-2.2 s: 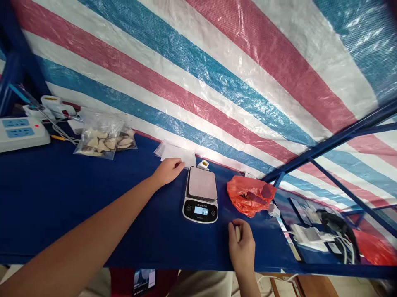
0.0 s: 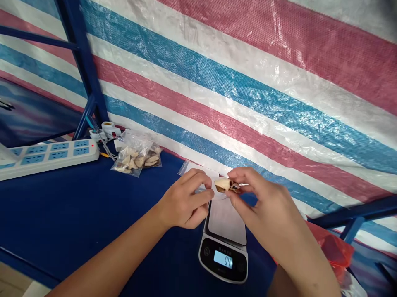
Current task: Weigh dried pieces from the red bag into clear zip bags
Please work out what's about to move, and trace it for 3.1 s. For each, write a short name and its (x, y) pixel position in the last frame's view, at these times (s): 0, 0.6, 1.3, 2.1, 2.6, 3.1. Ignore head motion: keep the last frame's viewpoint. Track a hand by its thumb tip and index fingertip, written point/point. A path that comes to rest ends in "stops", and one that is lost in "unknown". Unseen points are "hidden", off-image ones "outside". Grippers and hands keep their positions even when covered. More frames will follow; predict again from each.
clear zip bag: (214, 190) (206, 201) (199, 248) (187, 201) (185, 192) (185, 197)
handful of dried slices: (226, 185) (202, 201) (185, 253) (181, 216) (180, 205) (181, 208)
left hand: (200, 198)/(212, 202) (200, 186)/(203, 188) unknown
right hand: (231, 190)/(228, 179) (226, 194)/(213, 193) (220, 204)/(215, 216) (314, 255)/(300, 256) (284, 245)/(288, 253) (290, 249)/(291, 246)

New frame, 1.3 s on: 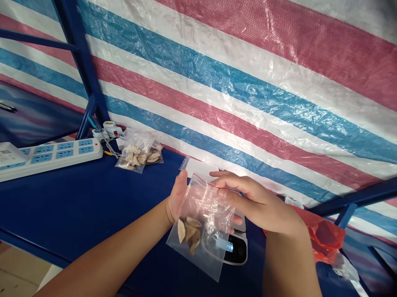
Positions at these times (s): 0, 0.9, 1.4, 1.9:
clear zip bag: (202, 227) (189, 192) (187, 185) (187, 189)
handful of dried slices: (189, 232) (184, 205) (183, 197) (183, 199)
right hand: (219, 190)/(215, 201) (307, 235)/(294, 238) (281, 231)/(285, 238) (286, 233)/(287, 231)

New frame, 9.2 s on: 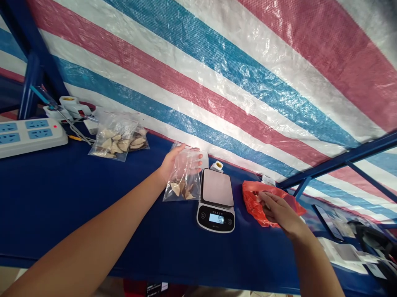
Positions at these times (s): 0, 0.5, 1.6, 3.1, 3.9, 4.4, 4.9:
clear zip bag: (183, 175) (180, 179) (222, 191) stops
handful of dried slices: (181, 189) (174, 193) (218, 183) stops
brown dried slice: (261, 200) (214, 144) (256, 233) (231, 201) stops
left hand: (185, 143)/(199, 150) (181, 140)/(204, 152) (191, 146)/(191, 138) (193, 155)/(192, 152) (192, 155)/(179, 160) (188, 157)/(176, 162) (191, 156)/(177, 162)
right hand: (257, 192)/(258, 201) (215, 143)/(215, 137) (261, 229)/(261, 227) (247, 211)/(247, 214) (248, 216)/(246, 218) (248, 216)/(245, 217) (253, 219)/(251, 217)

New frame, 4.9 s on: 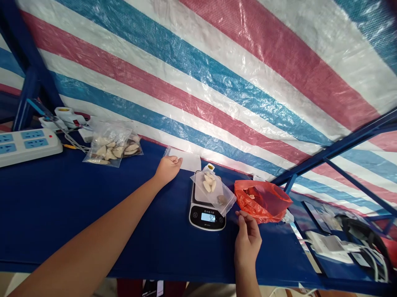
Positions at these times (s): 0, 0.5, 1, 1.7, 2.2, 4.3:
right hand: (242, 215)/(241, 214) (240, 217)/(237, 213) (238, 221)/(233, 213) (234, 221)/(231, 216) (237, 222)/(232, 213) unknown

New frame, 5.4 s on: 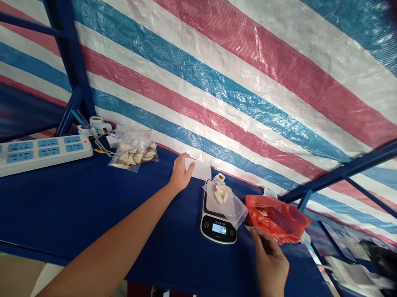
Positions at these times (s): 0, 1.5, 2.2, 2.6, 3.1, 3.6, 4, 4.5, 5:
clear zip bag: (225, 202) (225, 202) (225, 202) (225, 202) (233, 183) (230, 191) (233, 217) (237, 207) (225, 199)
pale dried slice: (249, 228) (228, 206) (228, 206) (228, 206) (236, 188) hidden hidden hidden hidden
left hand: (193, 163)/(191, 156) (195, 165)/(187, 149) (198, 168)/(193, 153) (198, 168)/(193, 154) (196, 167)/(192, 155) (194, 166)/(193, 156) stops
right hand: (253, 231)/(256, 232) (253, 230)/(254, 231) (253, 230)/(252, 230) (261, 234)/(260, 231) (250, 185)/(248, 183) (250, 179)/(248, 178) (249, 189)/(244, 192) (256, 190)/(254, 191) (254, 219)/(254, 220)

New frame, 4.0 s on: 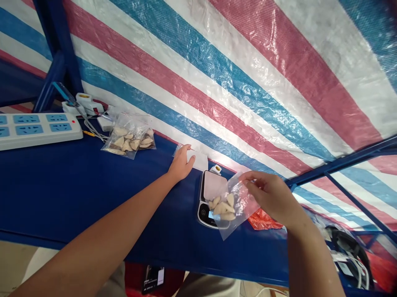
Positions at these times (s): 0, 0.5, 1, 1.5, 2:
clear zip bag: (231, 205) (235, 196) (221, 188) stops
left hand: (194, 156)/(192, 146) (194, 156)/(193, 146) (194, 156)/(193, 148) (195, 159)/(196, 158) (194, 160)/(195, 160)
right hand: (249, 180)/(243, 183) (256, 181)/(252, 182) (246, 207)/(246, 208) (244, 217)/(247, 233) (246, 218)/(248, 220)

